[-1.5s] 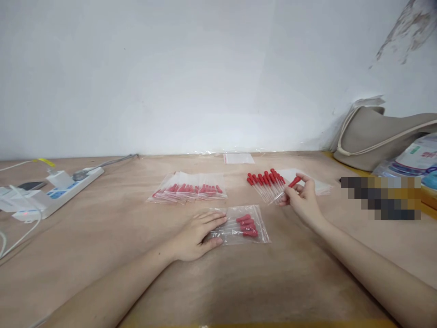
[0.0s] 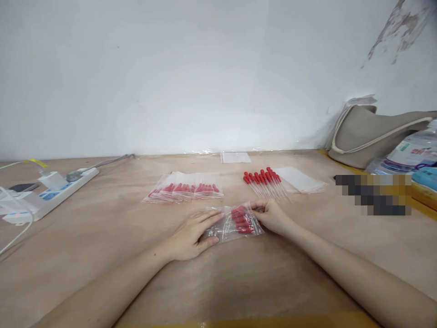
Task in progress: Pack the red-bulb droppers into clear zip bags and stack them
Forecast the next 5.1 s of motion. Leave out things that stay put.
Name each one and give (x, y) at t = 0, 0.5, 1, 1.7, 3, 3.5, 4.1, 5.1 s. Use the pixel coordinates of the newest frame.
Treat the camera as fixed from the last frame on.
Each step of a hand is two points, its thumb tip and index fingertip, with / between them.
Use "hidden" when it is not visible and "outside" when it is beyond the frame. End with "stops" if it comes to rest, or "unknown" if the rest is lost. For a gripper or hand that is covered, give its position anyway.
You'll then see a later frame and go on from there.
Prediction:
clear zip bag with droppers: (235, 221) (236, 223) (236, 223) (262, 181) (227, 186) stops
clear zip bag: hidden hidden hidden hidden (294, 168) (221, 216) (224, 222) (230, 225)
clear zip bag: hidden hidden hidden hidden hidden hidden (295, 147) (308, 182)
right hand: (244, 211)/(240, 213) (248, 217)/(244, 218) (251, 207)/(255, 205) (280, 175)/(275, 172) (303, 172)/(304, 176) (232, 230)/(236, 236) (312, 153)/(309, 151) (271, 164)/(272, 165)

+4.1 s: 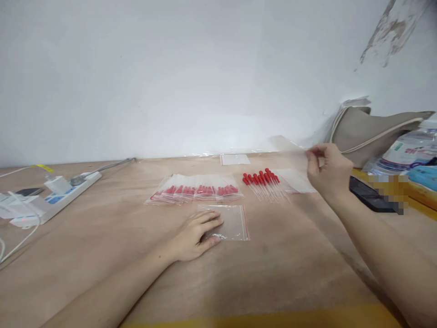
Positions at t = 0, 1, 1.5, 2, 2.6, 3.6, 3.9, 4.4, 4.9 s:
clear zip bag: (224, 222) (230, 226) (232, 225) (234, 225) (232, 226) (241, 221) stops
clear zip bag: (291, 149) (304, 182) stops
red-bulb dropper: hidden (275, 176) (264, 201) (256, 203) (236, 220) (246, 216) (244, 219) (242, 224) (237, 224)
right hand: (308, 154)/(305, 152) (270, 166)/(271, 167) (275, 188)/(279, 190) (266, 193)/(272, 195) (244, 222)/(244, 220) (262, 221)/(262, 211) (260, 220)/(255, 209) (257, 218)/(254, 217) (252, 219)/(249, 219)

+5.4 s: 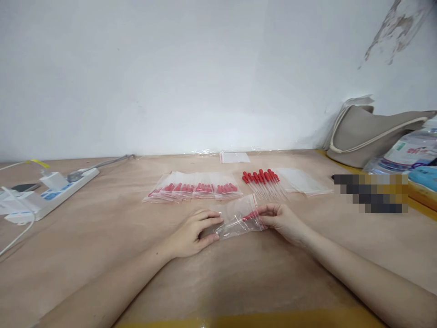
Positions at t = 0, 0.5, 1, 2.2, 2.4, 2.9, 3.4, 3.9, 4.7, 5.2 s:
red-bulb dropper: hidden hidden (249, 180) (272, 207) (269, 205) (244, 217) (242, 222) (241, 225) stops
left hand: (219, 236)/(227, 221) (217, 237)/(227, 224) (217, 237)/(228, 230) (218, 238)/(227, 222) stops
right hand: (255, 220)/(254, 217) (264, 228)/(263, 226) (246, 177)/(248, 177) (278, 195)/(285, 196) (276, 197)/(284, 198) (256, 213)/(256, 210) (253, 218)/(259, 221) (254, 224)/(256, 217) (253, 184)/(255, 185) (258, 177)/(261, 165)

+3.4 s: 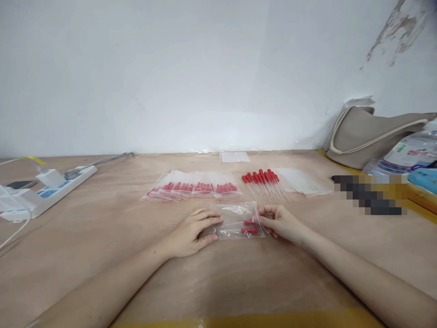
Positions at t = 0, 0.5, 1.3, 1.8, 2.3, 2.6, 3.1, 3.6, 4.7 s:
red-bulb dropper: hidden hidden (258, 181) (261, 181) (263, 205) (248, 221) (241, 220) stops
right hand: (253, 218)/(259, 221) (254, 224)/(255, 217) (253, 184)/(254, 185) (258, 177)/(261, 164) (264, 202)/(271, 200) (256, 222)/(258, 216) (252, 216)/(251, 218) (260, 202)/(255, 213) (247, 180)/(249, 182)

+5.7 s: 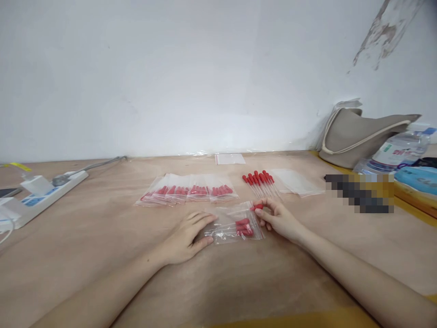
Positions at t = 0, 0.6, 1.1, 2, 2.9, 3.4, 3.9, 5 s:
clear zip bag: (235, 223) (235, 222) (235, 223) (235, 223) (234, 222) (232, 221) (235, 222) (233, 185)
red-bulb dropper: (250, 210) (235, 218) (232, 220) (232, 220) hidden hidden hidden hidden
red-bulb dropper: hidden (248, 183) (250, 184) (271, 198) (236, 217) (232, 215) (232, 216) hidden
right hand: (254, 209)/(258, 207) (246, 212)/(250, 216) (252, 185)/(252, 188) (266, 195)/(279, 188) (248, 215)/(246, 211) (241, 205)/(247, 216) (250, 200)/(251, 203) (240, 188)/(241, 186)

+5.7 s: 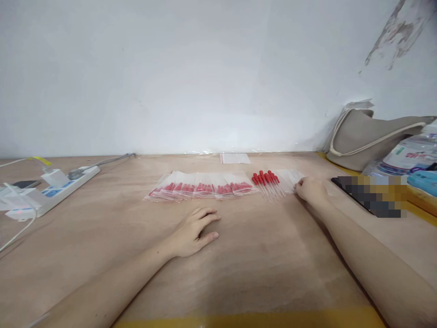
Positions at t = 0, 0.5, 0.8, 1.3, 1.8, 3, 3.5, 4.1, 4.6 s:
clear zip bag: (295, 180) (291, 168) (219, 221) (232, 226) (233, 224) (232, 224) (234, 223) stops
red-bulb dropper: hidden hidden hidden (273, 175) (283, 171) (246, 217) (243, 219) (242, 226) (242, 236)
left hand: (217, 234)/(223, 218) (217, 233)/(223, 213) (196, 209)/(198, 190) (223, 243)/(230, 228) (219, 240)/(225, 222) (220, 241)/(224, 215) (221, 241)/(225, 216) (221, 243)/(225, 221) (221, 243)/(225, 221)
right hand: (297, 185)/(298, 186) (289, 171)/(291, 171) (231, 234)/(232, 240) (268, 173)/(267, 172) (279, 165)/(283, 160) (253, 220)/(255, 213) (245, 223)/(250, 213) (256, 226)/(251, 223) (262, 224)/(252, 230)

